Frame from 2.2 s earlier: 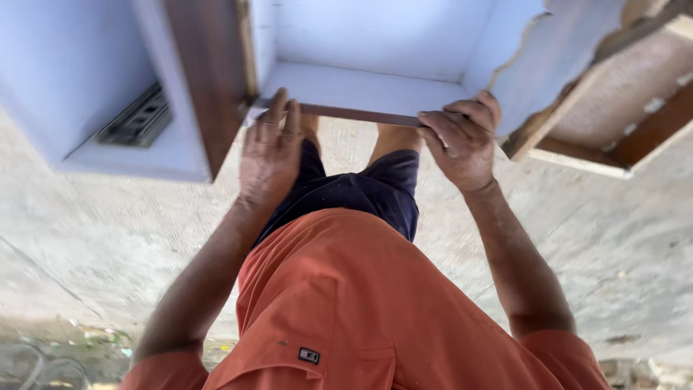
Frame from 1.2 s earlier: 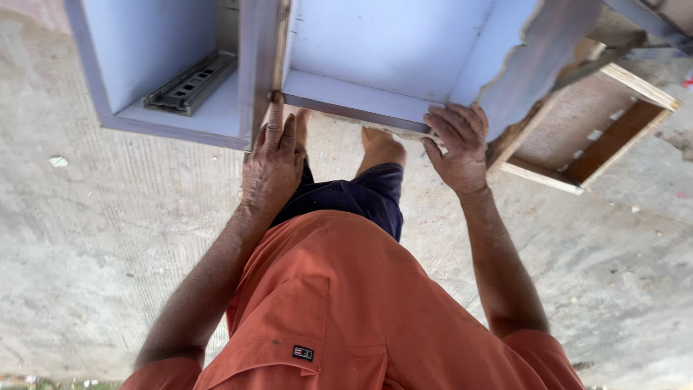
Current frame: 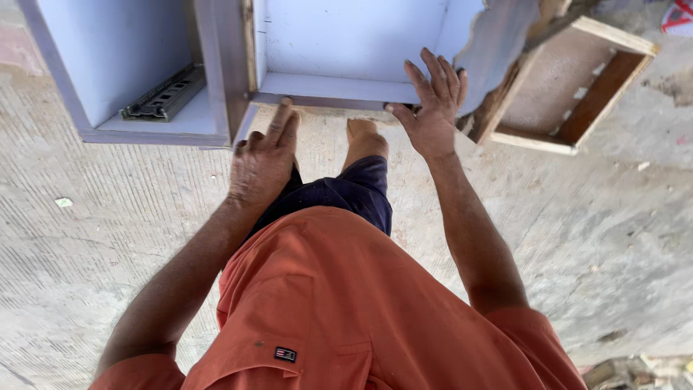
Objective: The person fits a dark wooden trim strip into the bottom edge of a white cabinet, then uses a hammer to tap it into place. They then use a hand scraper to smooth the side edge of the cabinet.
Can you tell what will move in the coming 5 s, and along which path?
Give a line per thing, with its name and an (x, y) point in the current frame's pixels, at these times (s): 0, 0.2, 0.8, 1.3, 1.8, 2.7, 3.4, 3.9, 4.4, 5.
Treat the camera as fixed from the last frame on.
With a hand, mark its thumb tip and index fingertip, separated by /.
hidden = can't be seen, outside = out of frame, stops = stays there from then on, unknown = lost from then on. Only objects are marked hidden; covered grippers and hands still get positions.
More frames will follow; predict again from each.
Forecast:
dark wooden trim strip: (334, 103) (343, 107) (332, 111) (334, 108) (337, 98) (324, 83) (379, 98) (367, 100) (323, 83) (344, 89)
left hand: (287, 139)/(294, 117) (307, 135)/(308, 122) (389, 110)/(384, 102) (394, 101)/(392, 96) (319, 86)/(311, 79) (304, 64)/(296, 55) (377, 74)/(372, 68) (362, 70)/(357, 65) (303, 66)/(301, 60) (329, 77)/(328, 69)
right hand: (382, 111)/(405, 65) (385, 110)/(422, 68) (400, 116)/(432, 90) (402, 108)/(434, 78) (402, 149)/(439, 133) (358, 215)/(375, 206) (342, 255)/(355, 246) (346, 236)/(361, 225) (365, 231)/(381, 218) (371, 219)/(387, 205)

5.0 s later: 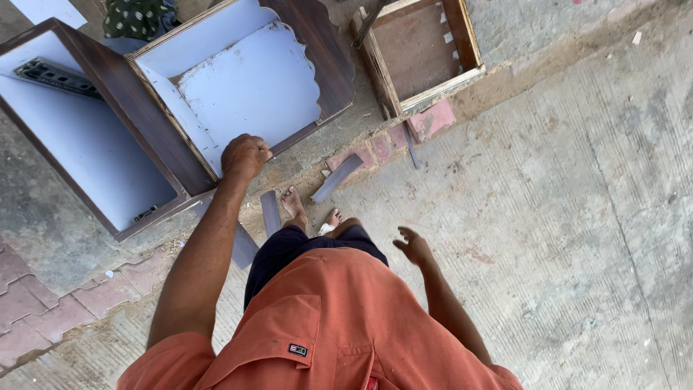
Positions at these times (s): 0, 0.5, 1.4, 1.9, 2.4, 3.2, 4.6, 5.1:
dark wooden trim strip: (274, 149) (285, 139) (280, 142) (264, 160) stops
left hand: (271, 154)/(268, 151) (285, 140)/(274, 139) (279, 142)/(277, 140) (198, 230)/(171, 222) (200, 222)/(177, 207) (54, 84)/(53, 65) unknown
right hand: (386, 237)/(394, 219) (386, 221)/(389, 201) (389, 191)/(385, 170) (372, 155)/(361, 135) (361, 155)/(348, 135) (295, 55)/(297, 11) (287, 91)/(284, 70) (285, 81)/(280, 57)

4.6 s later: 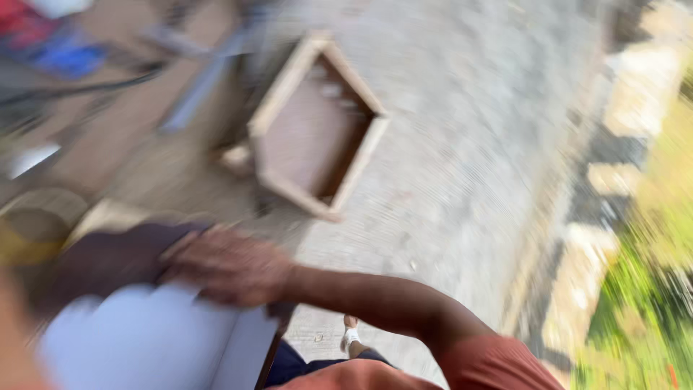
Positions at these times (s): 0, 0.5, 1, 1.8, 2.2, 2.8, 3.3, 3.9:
wooden-handled hammer: hidden hidden hidden (325, 368) (310, 381) (299, 367) (295, 366) (293, 370)
right hand: (199, 303)/(168, 276) (189, 299)/(154, 275) (174, 290)/(138, 253) (340, 376)/(329, 365) (368, 384)/(332, 361) (412, 261)/(406, 240) (401, 263)/(391, 244) (402, 262)/(392, 243)

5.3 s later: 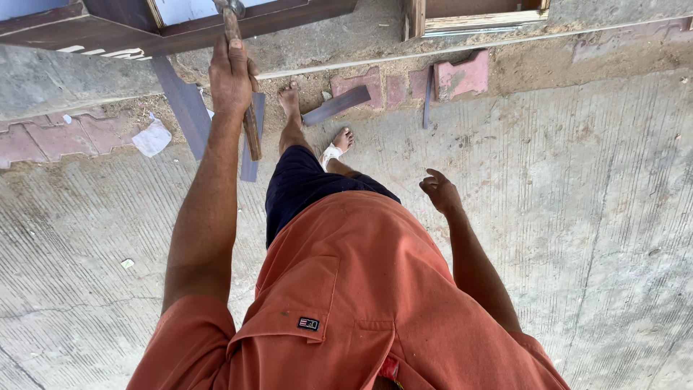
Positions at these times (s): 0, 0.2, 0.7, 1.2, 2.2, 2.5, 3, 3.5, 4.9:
wooden-handled hammer: (240, 67) (236, 70) (222, 73) (214, 76) (174, 78) (180, 83) (179, 84) (174, 78) (278, 54)
left hand: (237, 28)/(244, 21) (232, 29)/(239, 24) (213, 30)/(219, 26) (229, 72)/(202, 47) (183, 73)/(143, 46) (188, 75)/(150, 43) (188, 76)/(151, 47) (190, 75)/(152, 46) (287, 53)/(277, 5)

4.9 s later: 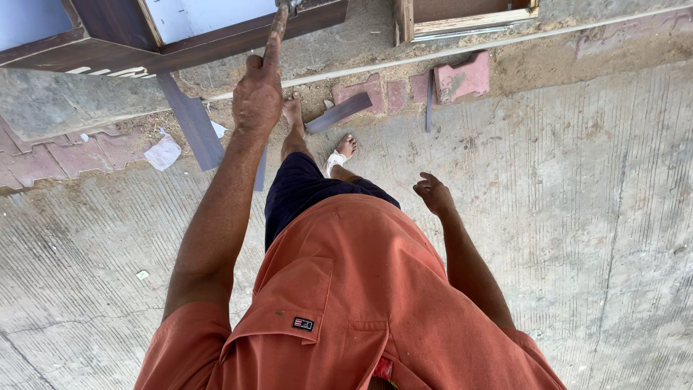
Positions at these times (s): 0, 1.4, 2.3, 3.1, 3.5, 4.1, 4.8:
wooden-handled hammer: (271, 63) (202, 79) (248, 129) (221, 68) (225, 71) (223, 70) (248, 72)
left hand: (280, 62)/(267, 17) (219, 83)/(186, 48) (248, 128)/(247, 125) (215, 46)/(201, 41) (213, 51)/(205, 41) (212, 50)/(211, 41) (255, 74)/(233, 48)
right hand: (409, 181)/(417, 166) (406, 172)/(415, 156) (413, 171)/(422, 156) (424, 161)/(432, 142) (421, 158)/(429, 138) (427, 161)/(435, 142) (411, 166)/(420, 148)

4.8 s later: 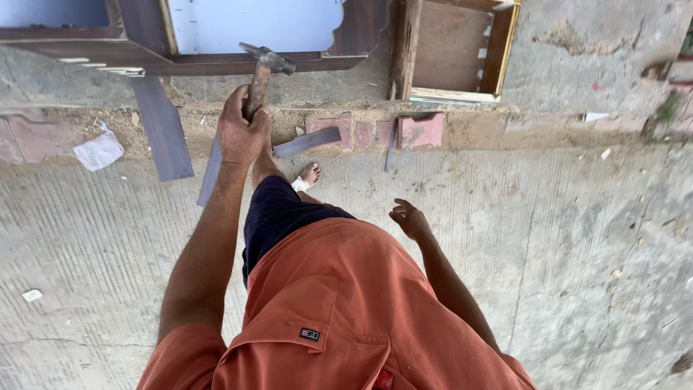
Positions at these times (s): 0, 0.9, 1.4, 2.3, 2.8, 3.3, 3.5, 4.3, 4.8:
wooden-handled hammer: (256, 100) (263, 80) (262, 79) (259, 85) (261, 78) (276, 82) (293, 152) (348, 168) (245, 221)
left hand: (262, 103)/(247, 76) (274, 83)/(276, 53) (270, 80)/(274, 50) (268, 84)/(269, 54) (274, 70)/(279, 45) (285, 86)/(281, 53) (309, 163)/(300, 143) (346, 178)/(349, 163) (255, 224)/(252, 204)
right hand: (385, 209)/(392, 193) (376, 212)/(384, 198) (380, 214)/(388, 200) (384, 213)/(392, 200) (382, 214)/(389, 200) (388, 208)/(396, 194) (388, 215)/(397, 202) (390, 223)/(395, 215) (356, 191)/(358, 180)

